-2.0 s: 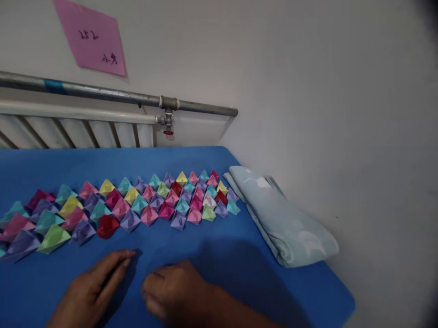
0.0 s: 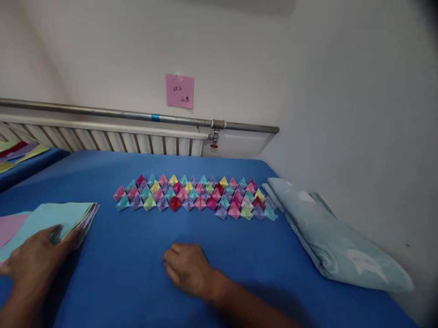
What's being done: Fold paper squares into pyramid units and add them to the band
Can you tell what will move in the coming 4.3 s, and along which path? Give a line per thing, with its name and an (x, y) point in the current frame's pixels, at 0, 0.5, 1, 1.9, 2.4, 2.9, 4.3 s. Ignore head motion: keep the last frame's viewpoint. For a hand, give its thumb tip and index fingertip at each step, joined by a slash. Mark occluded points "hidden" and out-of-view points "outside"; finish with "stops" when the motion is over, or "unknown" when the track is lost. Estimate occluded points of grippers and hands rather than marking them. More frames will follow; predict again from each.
light blue paper square: (45, 226) (54, 222) (53, 222) (164, 308) (158, 311) (160, 309) (152, 325)
right hand: (168, 264)/(171, 266) (171, 261)/(170, 266) (170, 254)/(168, 265) (209, 314)/(194, 319) (192, 311)/(187, 293) (189, 297)/(182, 276) (202, 326)/(190, 321)

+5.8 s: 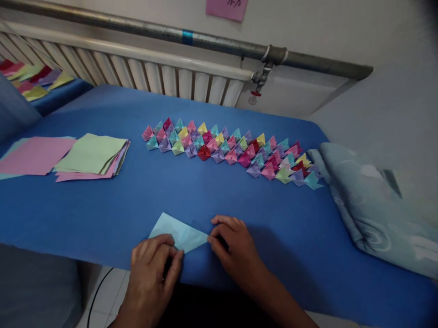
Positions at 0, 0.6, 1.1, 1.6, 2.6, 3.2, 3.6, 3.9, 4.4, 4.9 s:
light blue paper square: (177, 234) (178, 234) (179, 233) (178, 234) (189, 261) (208, 275) (213, 274) (213, 265) (209, 260) (208, 249)
left hand: (179, 251)/(178, 255) (178, 251)/(176, 255) (174, 256)/(192, 242) (186, 264)/(194, 251) (174, 268)/(191, 263) (190, 289)/(194, 301) (188, 266)/(203, 263) (194, 273)/(206, 266) (202, 278)/(206, 268) (200, 266)/(204, 268)
right hand: (212, 234)/(211, 239) (213, 233)/(212, 238) (214, 233)/(210, 233) (207, 249)/(205, 249) (191, 305)/(184, 281) (214, 242)/(212, 253) (194, 227)/(199, 236) (214, 249)/(210, 244) (228, 281)/(221, 268) (235, 261)/(234, 265)

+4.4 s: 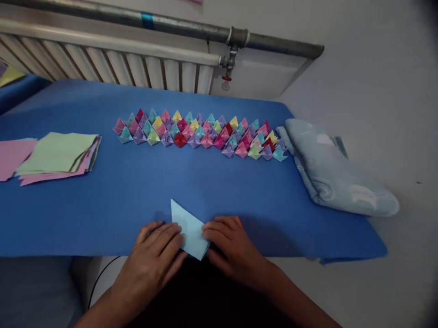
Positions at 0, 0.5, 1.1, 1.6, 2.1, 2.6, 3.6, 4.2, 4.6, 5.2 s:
light blue paper square: (190, 231) (188, 223) (187, 222) (187, 222) (182, 218) (184, 229) (176, 247) (184, 178) (210, 150) (211, 169)
left hand: (183, 246)/(187, 239) (181, 237)/(186, 239) (181, 235)/(180, 242) (171, 236)/(188, 228) (175, 251)/(195, 237) (169, 258)/(183, 245) (167, 257)/(166, 264) (174, 176)/(175, 183) (204, 148)/(200, 157) (201, 160)/(197, 170)
right hand: (207, 245)/(200, 236) (212, 228)/(212, 232) (212, 225)/(214, 230) (212, 226)/(215, 228) (200, 246)/(188, 231) (208, 252)/(199, 241) (201, 264)/(192, 262) (241, 182)/(233, 172) (219, 141)/(220, 124) (207, 166)/(207, 150)

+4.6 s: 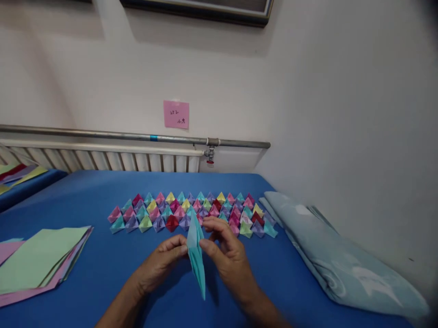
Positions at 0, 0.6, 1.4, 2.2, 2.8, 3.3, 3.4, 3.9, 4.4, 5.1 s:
light blue paper square: (196, 248) (200, 267) (189, 255) (187, 257) (186, 260) (184, 260) (186, 260) (182, 272) (184, 270) outside
left hand: (190, 245)/(188, 252) (189, 256)/(186, 268) unknown
right hand: (203, 240)/(202, 225) (195, 263)/(195, 240) (198, 253)/(187, 246) (201, 253)/(184, 246) (197, 254)/(183, 247) (190, 253)/(192, 246) (188, 254)/(192, 257) (185, 259)/(193, 267) (187, 262)/(189, 257) outside

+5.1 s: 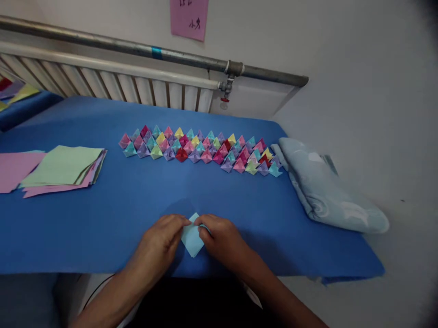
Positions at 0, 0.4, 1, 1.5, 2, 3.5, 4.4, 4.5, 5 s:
left hand: (180, 226)/(190, 224) (180, 237)/(194, 237) (176, 239)/(189, 236) (181, 235)/(188, 231) (183, 227)/(182, 230) (170, 245)/(189, 232) (177, 241)/(189, 230) (178, 239)/(188, 230) (179, 231)/(184, 230)
right hand: (204, 228)/(192, 226) (212, 233)/(203, 232) (206, 241)/(198, 237) (211, 231)/(208, 235) (209, 229)/(211, 234) (216, 229)/(219, 230) (198, 240)/(191, 234) (197, 237)/(191, 236) (196, 231)/(195, 233)

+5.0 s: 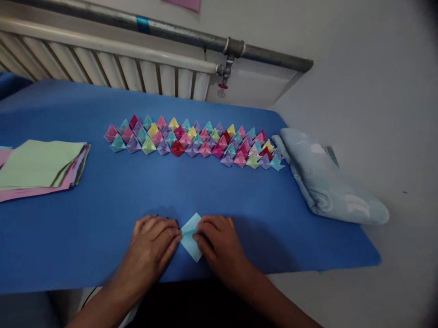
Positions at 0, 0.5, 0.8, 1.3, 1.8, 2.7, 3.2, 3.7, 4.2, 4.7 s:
light blue paper square: (193, 237) (193, 236) (194, 236) (194, 237) (194, 236) (195, 237) (198, 238) (198, 219) (198, 231) (197, 242)
left hand: (178, 235)/(183, 234) (181, 230)/(181, 233) (180, 230)/(179, 233) (179, 229)/(181, 228) (169, 235)/(186, 228) (177, 245)/(190, 238) (188, 219)/(200, 220) (190, 225)/(178, 231) (189, 229)/(188, 229) (184, 244)/(193, 240)
right hand: (196, 233)/(195, 236) (197, 230)/(197, 235) (197, 230)/(198, 235) (199, 232)/(187, 226) (193, 239)/(192, 219) (197, 258)/(193, 234) (225, 243)/(217, 230) (218, 237)/(212, 224) (204, 230)/(204, 241) (208, 244)/(200, 239)

